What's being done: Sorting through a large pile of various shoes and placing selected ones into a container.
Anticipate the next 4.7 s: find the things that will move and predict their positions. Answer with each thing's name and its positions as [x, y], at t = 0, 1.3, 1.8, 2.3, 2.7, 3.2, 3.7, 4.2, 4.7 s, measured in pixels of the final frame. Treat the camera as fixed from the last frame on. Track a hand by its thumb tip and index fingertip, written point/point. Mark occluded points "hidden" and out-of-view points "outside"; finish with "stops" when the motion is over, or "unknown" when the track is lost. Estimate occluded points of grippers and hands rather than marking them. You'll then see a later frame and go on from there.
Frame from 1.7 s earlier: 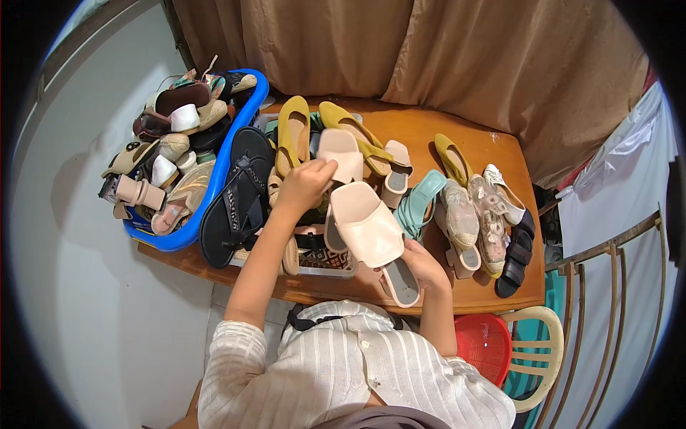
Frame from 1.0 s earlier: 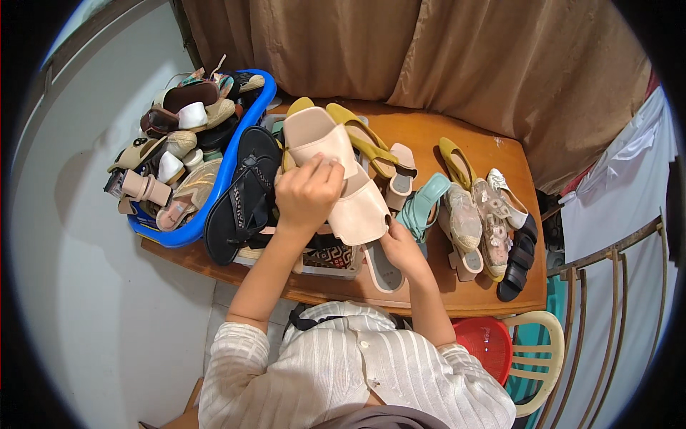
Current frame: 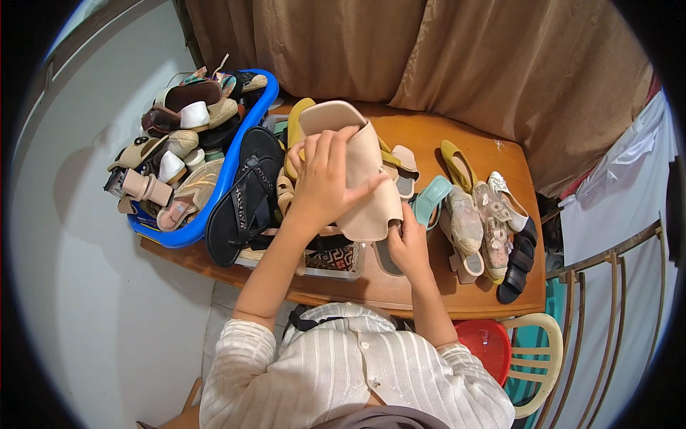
beige heeled mule: [352, 153] [350, 159] [350, 162] [355, 167] [365, 161] [364, 159] [366, 163] [371, 162] [375, 157]
left hand: [377, 177]/[357, 134] [375, 159]/[364, 154] [355, 157]/[349, 151] [365, 167]/[359, 157] [342, 165]/[370, 138] [339, 175]/[357, 137] [337, 194]/[374, 153] [340, 188]/[388, 166] [387, 161]/[381, 139]
right hand: [390, 222]/[392, 205] [384, 227]/[379, 192] [384, 221]/[395, 186] [389, 219]/[394, 186] [395, 213]/[398, 187] [371, 218]/[387, 191] [378, 215]/[390, 191] [380, 216]/[391, 194] [383, 211]/[411, 183]

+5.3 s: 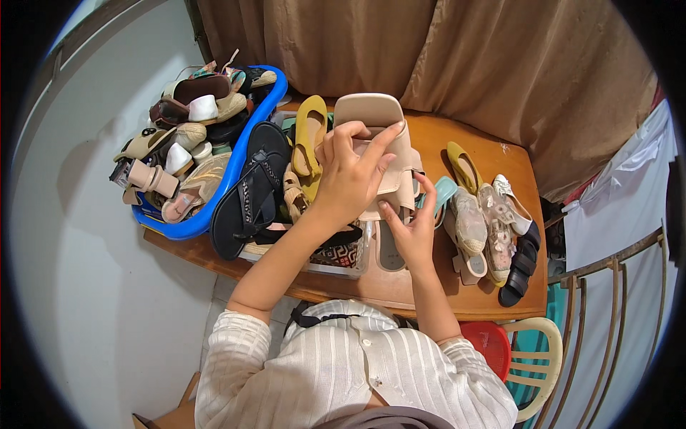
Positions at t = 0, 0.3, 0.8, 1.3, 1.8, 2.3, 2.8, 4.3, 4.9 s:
beige heeled mule: [391, 204] [385, 208] [377, 211] [358, 207] [348, 236] [421, 287] [466, 291] [532, 256] [541, 252]
beige heeled mule: [381, 153] [379, 153] [363, 150] [330, 152] [329, 172] [448, 230] [490, 248] [534, 235] [541, 232]
left hand: [385, 159]/[385, 137] [348, 146]/[328, 107] [317, 152]/[376, 140] [303, 164]/[335, 144] [301, 187]/[342, 174] [402, 308]/[408, 266] [439, 314]/[450, 279] [518, 260]/[515, 259] [511, 256]/[508, 253]
right hand: [383, 203]/[416, 175] [386, 205]/[409, 178] [379, 206]/[416, 177] [394, 239]/[414, 201] [362, 275]/[373, 240] [414, 315]/[416, 297] [463, 313]/[460, 301] [536, 266]/[542, 267] [541, 265]/[547, 263]

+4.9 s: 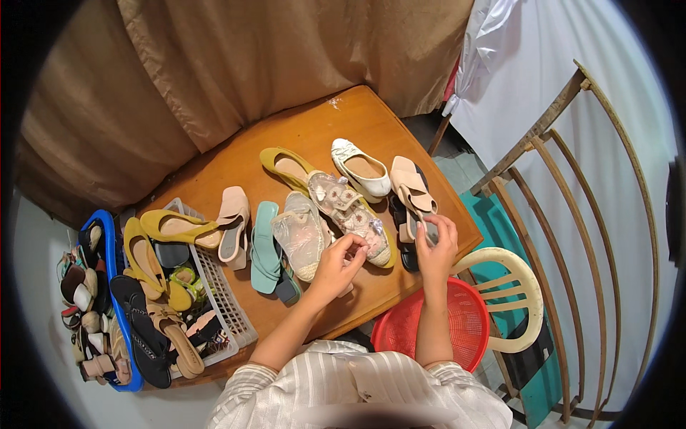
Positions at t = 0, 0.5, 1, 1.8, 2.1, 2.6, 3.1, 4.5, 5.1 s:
beige heeled mule: [418, 206] [419, 222] stops
mustard yellow slingback flat: [144, 256] [144, 256] [144, 256] [135, 277] [149, 307] [130, 306] [141, 336] [155, 340] [176, 329]
left hand: [365, 250]/[363, 247] [259, 296]/[259, 293] [161, 332]/[163, 332] [144, 314]/[141, 303] [144, 301]/[149, 286] [136, 307]/[150, 299] [144, 329]/[139, 312] [168, 320]/[160, 308] [182, 309]/[174, 294]
right hand: [422, 226]/[429, 219] [303, 260]/[306, 257] [192, 312]/[192, 308] [157, 303]/[159, 297] [166, 335]/[164, 329] [146, 323]/[143, 308] [160, 311]/[151, 295] [173, 308]/[156, 289] [200, 299]/[194, 280]

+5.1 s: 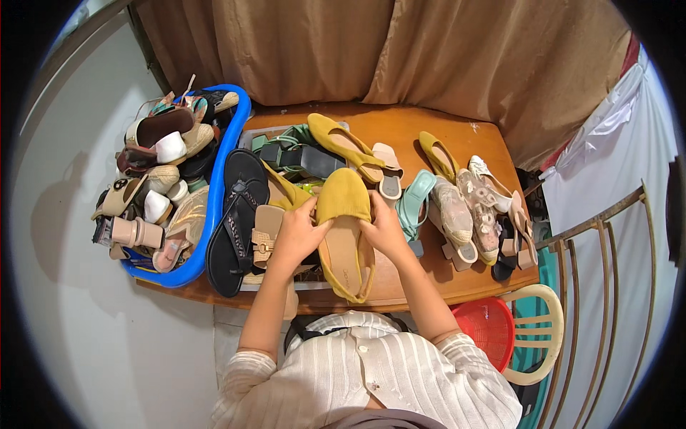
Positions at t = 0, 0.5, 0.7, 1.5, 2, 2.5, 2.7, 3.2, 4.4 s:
mustard yellow slingback flat: [345, 231] [341, 220] [340, 222] [338, 233] [349, 270] [349, 270] [349, 270] [349, 270] [332, 236]
mustard yellow slingback flat: [345, 145] [345, 145] [345, 145] [338, 142] [342, 147] [346, 209] [358, 208] [361, 219] [393, 214]
left hand: [328, 218]/[321, 200] [333, 207]/[319, 190] [332, 213]/[319, 195] [335, 228]/[326, 213] [323, 210]/[313, 197] [330, 205]/[322, 194] [347, 207]/[328, 188] [335, 205]/[321, 172] [329, 217]/[338, 185]
right hand: [357, 217]/[358, 197] [347, 204]/[353, 190] [347, 207]/[357, 189] [353, 170]/[362, 154] [357, 190]/[352, 186] [358, 214]/[368, 184] [360, 202]/[371, 168] [366, 197]/[368, 166] [402, 192]/[405, 173]

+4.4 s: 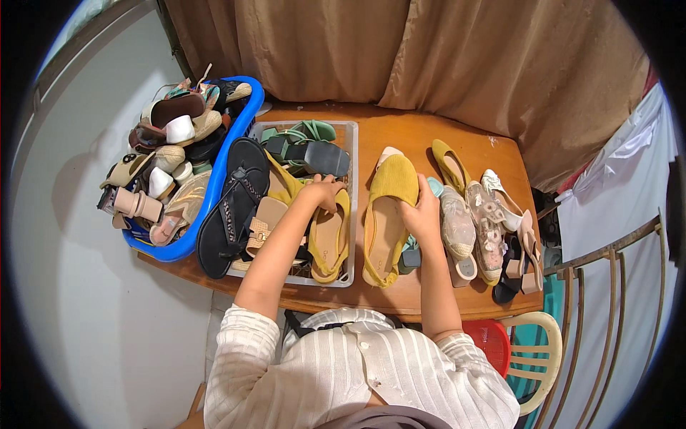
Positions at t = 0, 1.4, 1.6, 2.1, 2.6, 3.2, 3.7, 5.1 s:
mustard yellow slingback flat: [329, 234] [334, 182] [337, 182] [339, 187] [327, 186] [316, 189] [319, 187] [399, 168]
mustard yellow slingback flat: [388, 217] [421, 188] [423, 187] [422, 187] [406, 182] [384, 203] [384, 197] [407, 179]
left hand: [330, 215]/[344, 185] [321, 175]/[290, 164] [325, 178]/[294, 164] [343, 187]/[306, 175] [326, 183]/[295, 172] [324, 186]/[291, 172] [303, 175]/[297, 169] [334, 180]/[331, 166]
right hand: [402, 196]/[407, 176] [449, 189]/[474, 184] [449, 189]/[475, 186] [450, 188]/[473, 186] [478, 179]/[466, 160] [458, 201]/[443, 186] [460, 187]/[441, 173] [413, 198]/[405, 197]

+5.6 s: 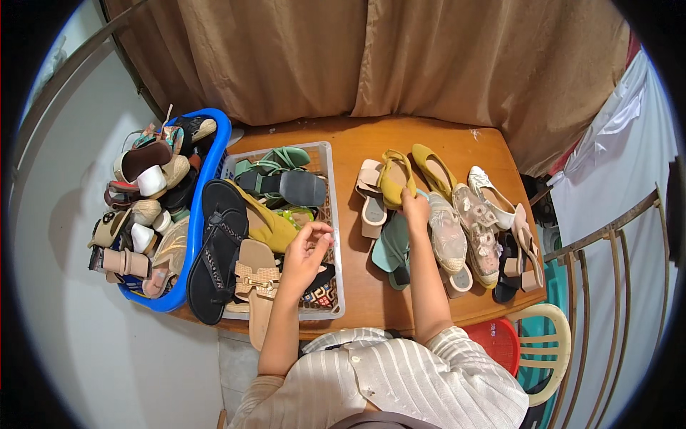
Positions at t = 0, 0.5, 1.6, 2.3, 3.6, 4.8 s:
tan slide sandal with gold buckle: [258, 290] [258, 290] [266, 285] [263, 296] [247, 316] [305, 208]
left hand: [329, 235]/[331, 230] [346, 248]/[348, 244] [222, 282]/[224, 278] [252, 290]/[246, 271] [238, 303]/[238, 300] [249, 244]/[252, 239]
right hand: [404, 189]/[405, 194] [395, 198]/[400, 188] [272, 247]/[279, 253] [287, 264]/[288, 260] [264, 303]/[262, 293] [316, 242]/[324, 222]

